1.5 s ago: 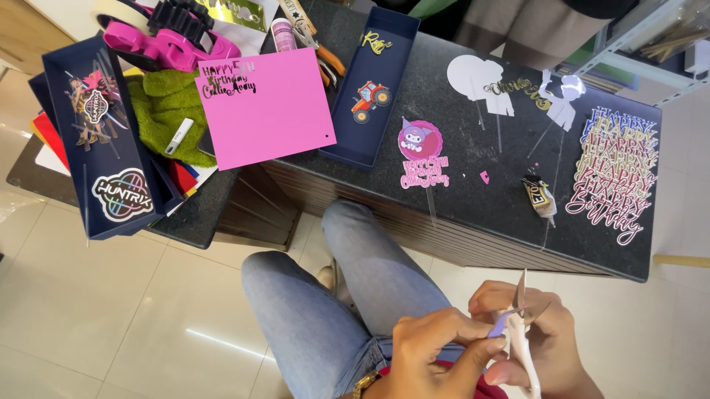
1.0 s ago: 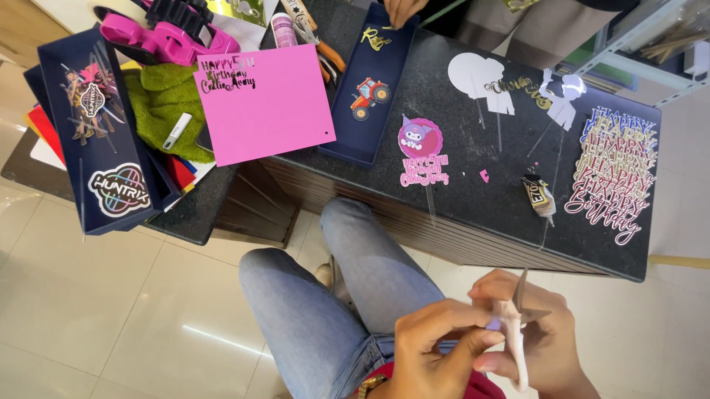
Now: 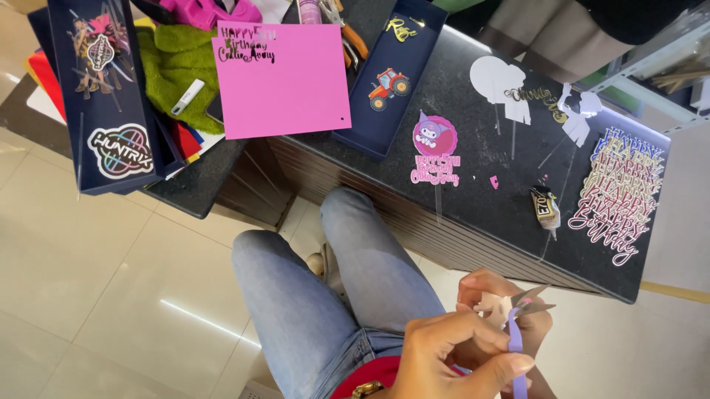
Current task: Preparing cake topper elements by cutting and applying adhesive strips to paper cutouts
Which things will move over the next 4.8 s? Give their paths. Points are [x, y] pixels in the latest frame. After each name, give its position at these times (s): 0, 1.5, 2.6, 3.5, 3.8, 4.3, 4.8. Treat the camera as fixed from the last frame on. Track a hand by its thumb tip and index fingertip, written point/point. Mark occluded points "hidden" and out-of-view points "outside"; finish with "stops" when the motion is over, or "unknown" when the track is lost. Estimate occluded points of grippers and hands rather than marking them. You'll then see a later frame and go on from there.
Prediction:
white-handled scissors: [506, 310] [525, 315] [529, 315] [531, 316] [528, 319] [529, 321] [532, 327]
purple curved tweezers: [516, 349] [520, 348] [521, 348] [510, 335] [500, 330] [500, 331] [496, 335]
left hand: [529, 357]/[500, 354] [527, 352]/[502, 351] [530, 353]/[508, 353] [510, 349]/[499, 351] [501, 341]/[496, 349] [500, 342]/[493, 355] [495, 343]/[491, 352]
right hand: [460, 308]/[469, 282] [505, 309]/[482, 281] [536, 305]/[487, 282] [500, 310]/[491, 294] [488, 328]/[490, 297] [485, 329]/[490, 302] [487, 338]/[495, 308]

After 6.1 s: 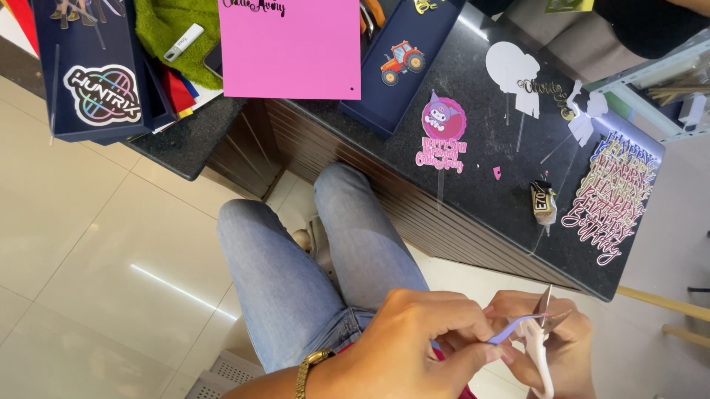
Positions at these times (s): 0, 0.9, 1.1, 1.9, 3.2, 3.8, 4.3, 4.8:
white-handled scissors: [534, 334] [532, 334] [532, 335] [562, 339] [507, 178] stops
purple curved tweezers: [499, 337] [496, 335] [492, 334] [474, 331] [474, 304] [479, 309] [478, 311] [461, 277]
tiny pink paper cutout: [545, 316] [538, 315] [535, 316] [518, 316] [506, 286] hidden hidden hidden
left hand: [493, 348]/[484, 353] [488, 346]/[478, 353] [487, 344]/[469, 353] [468, 345]/[456, 351] [473, 315]/[461, 323] [479, 321]/[466, 327] [477, 323]/[468, 328] [463, 291]/[464, 286]
right hand: [490, 341]/[491, 336] [492, 339]/[493, 325] [493, 336]/[494, 328] [517, 349]/[514, 312] [508, 296]/[507, 279] [516, 297]/[513, 285] [515, 303]/[511, 294] [517, 299]/[511, 292]

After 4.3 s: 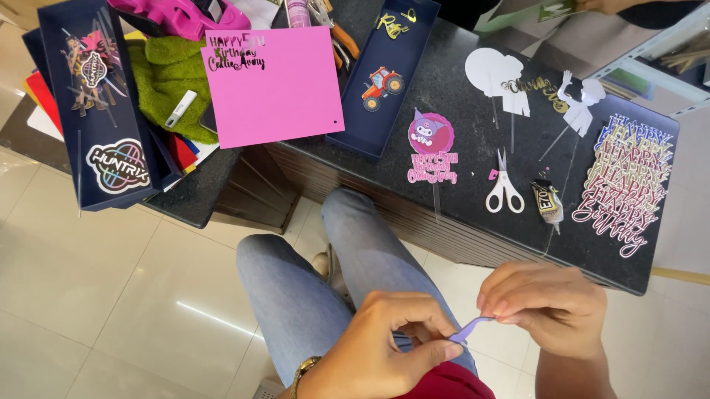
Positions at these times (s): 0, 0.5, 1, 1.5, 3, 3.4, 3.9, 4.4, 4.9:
purple curved tweezers: [461, 332] [441, 300] [423, 311] [412, 318] [397, 318] [404, 322] [503, 296] [523, 306] [522, 303]
tiny pink paper cutout: hidden hidden [475, 319] [467, 307] [444, 316] [449, 328] [456, 345] [464, 366] [463, 362]
left hand: [462, 345]/[452, 351] [442, 314]/[446, 308] [473, 325]/[475, 321] [458, 316]/[467, 304] [443, 321]/[446, 323] [446, 332]/[445, 334] [456, 344]/[453, 346] [456, 370]/[459, 365] [454, 364]/[456, 360]
right hand: [499, 320]/[495, 312] [499, 317]/[492, 310] [486, 322]/[477, 316] [472, 311]/[470, 310] [449, 326]/[444, 316] [472, 314]/[466, 313] [536, 269]/[526, 260] [499, 340]/[481, 337] [495, 338]/[482, 336]

